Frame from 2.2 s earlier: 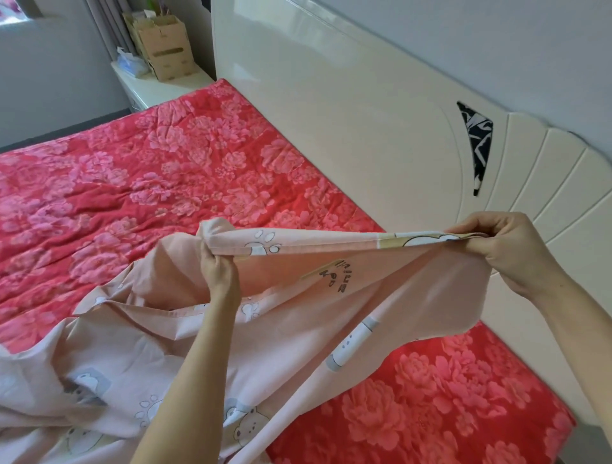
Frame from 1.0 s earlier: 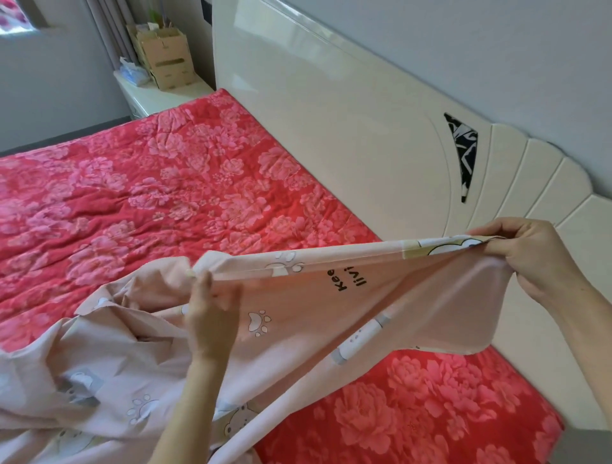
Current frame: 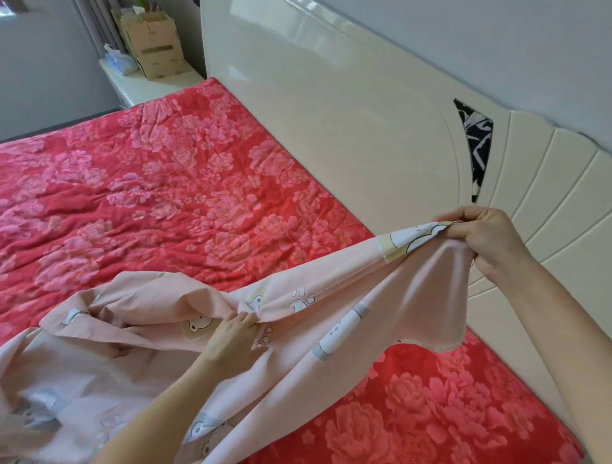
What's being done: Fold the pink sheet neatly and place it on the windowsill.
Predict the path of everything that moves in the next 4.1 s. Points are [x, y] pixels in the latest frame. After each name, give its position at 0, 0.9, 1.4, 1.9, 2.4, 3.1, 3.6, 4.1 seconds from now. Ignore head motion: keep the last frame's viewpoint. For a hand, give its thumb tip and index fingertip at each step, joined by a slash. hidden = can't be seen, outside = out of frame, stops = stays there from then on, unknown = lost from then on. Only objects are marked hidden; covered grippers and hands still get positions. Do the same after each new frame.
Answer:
pink sheet with bear print: [253, 378] outside outside outside [370, 454] outside outside outside
left hand: [260, 354]/[252, 343] [19, 303]/[16, 296] unknown
right hand: [437, 236]/[434, 221] [480, 453]/outside unknown

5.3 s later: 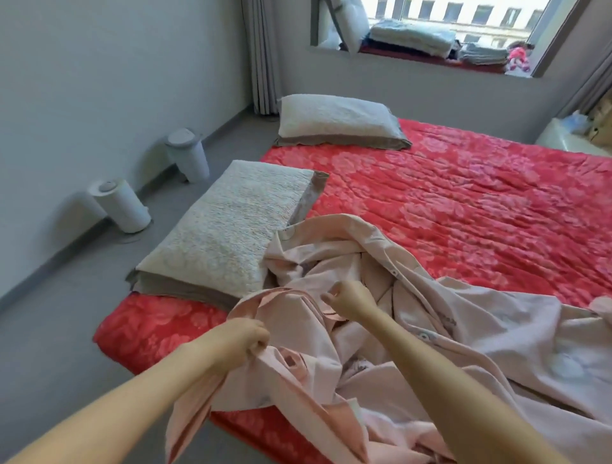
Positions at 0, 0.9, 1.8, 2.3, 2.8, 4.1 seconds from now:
pink sheet with bear print: [402, 344] [299, 265] [309, 257] [326, 279] [245, 226] [112, 156]
left hand: [250, 343]/[263, 344] [249, 266]/[253, 261] [251, 228]/[243, 226] [242, 296]/[250, 269] [172, 205]/[176, 207] [123, 138]/[134, 144]
right hand: [322, 293]/[337, 307] [292, 196]/[286, 199] [318, 247]/[320, 258] [296, 264]/[297, 274] [237, 154]/[234, 156] [81, 132]/[73, 124]

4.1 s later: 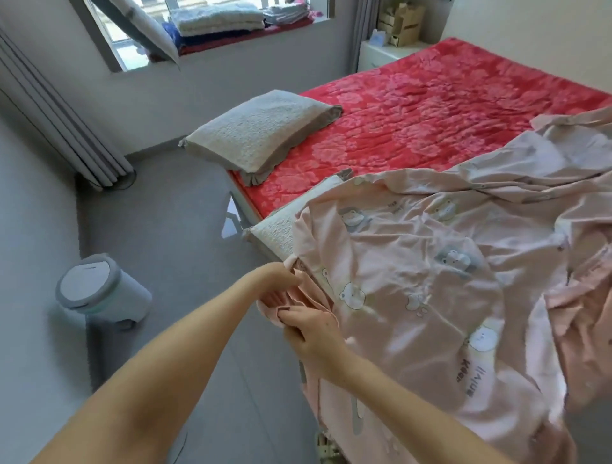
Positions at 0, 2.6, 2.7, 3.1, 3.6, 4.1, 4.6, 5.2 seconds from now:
pink sheet with bear print: [449, 277] [250, 319] [278, 303] [306, 303] [353, 284] [323, 262] [490, 357] outside
right hand: [292, 322]/[273, 325] [224, 441]/[207, 418] [233, 393]/[238, 364] [272, 447]/[266, 445] outside outside outside outside

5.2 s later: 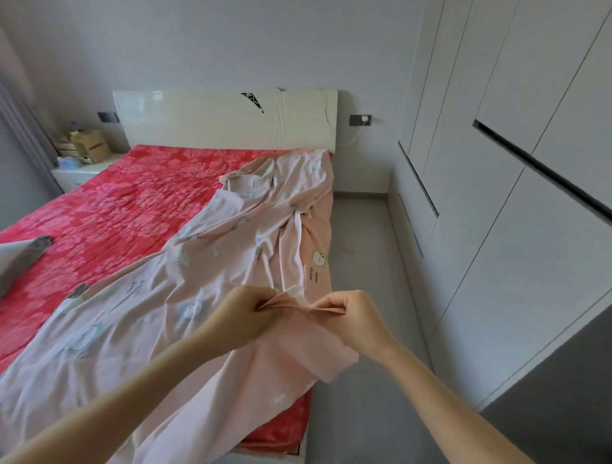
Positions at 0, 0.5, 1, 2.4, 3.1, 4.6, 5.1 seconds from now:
pink sheet with bear print: [220, 282] [276, 225] [327, 212] [262, 243] [280, 211] [255, 210] [271, 159]
left hand: [280, 307]/[275, 319] [290, 242]/[301, 256] [328, 212]/[340, 239] [282, 245]/[283, 251] [292, 230]/[288, 231] [194, 299]/[187, 301] unknown
right hand: [305, 311]/[307, 320] [342, 281]/[335, 282] [326, 227]/[331, 242] [302, 256]/[309, 250] [294, 235]/[290, 234] [275, 204]/[273, 202] [297, 146]/[291, 144]

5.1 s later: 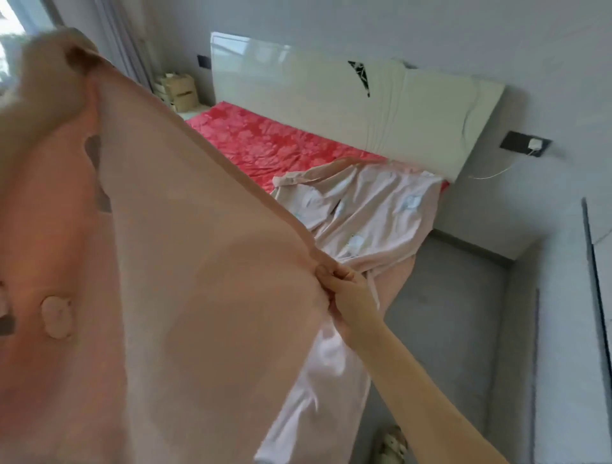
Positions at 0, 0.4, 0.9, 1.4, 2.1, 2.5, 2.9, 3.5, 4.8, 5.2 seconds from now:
pink sheet with bear print: [229, 297] [379, 200] [366, 206] [358, 225] [380, 201] [379, 201] [375, 203] [377, 200] [405, 141] [410, 153]
right hand: [315, 270]/[306, 258] [422, 196]/[416, 196] [414, 204]/[409, 206] [385, 261]/[384, 263] [414, 213]/[413, 220] [433, 203]/[431, 204] [431, 199]/[431, 201] [436, 202]/[435, 198] [461, 132]/[460, 130] [451, 159]/[454, 162]

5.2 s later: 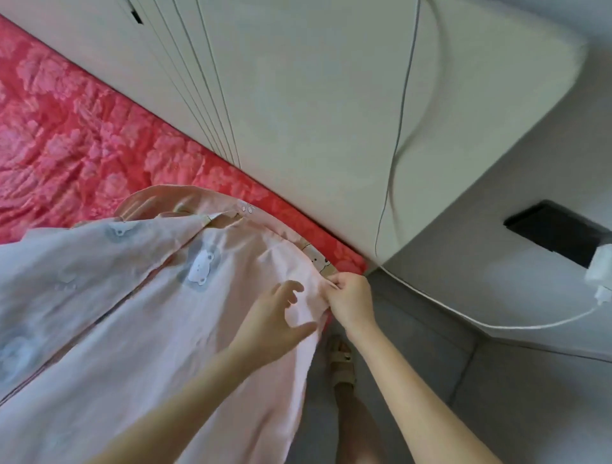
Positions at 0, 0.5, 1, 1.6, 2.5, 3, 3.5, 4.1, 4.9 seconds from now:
pink sheet with bear print: [163, 325] [184, 320] [160, 381] [147, 408] [121, 376] outside hidden hidden hidden
left hand: [318, 322]/[308, 294] [259, 277]/[261, 283] [271, 298]/[261, 329] [290, 318]/[286, 351] [209, 322]/[195, 334] [215, 360]/[198, 396] outside unknown
right hand: [324, 288]/[328, 302] [325, 299]/[325, 295] [339, 357]/[354, 359] [323, 326]/[329, 314] [333, 305]/[337, 297] [281, 346]/[274, 342] [11, 437]/outside unknown

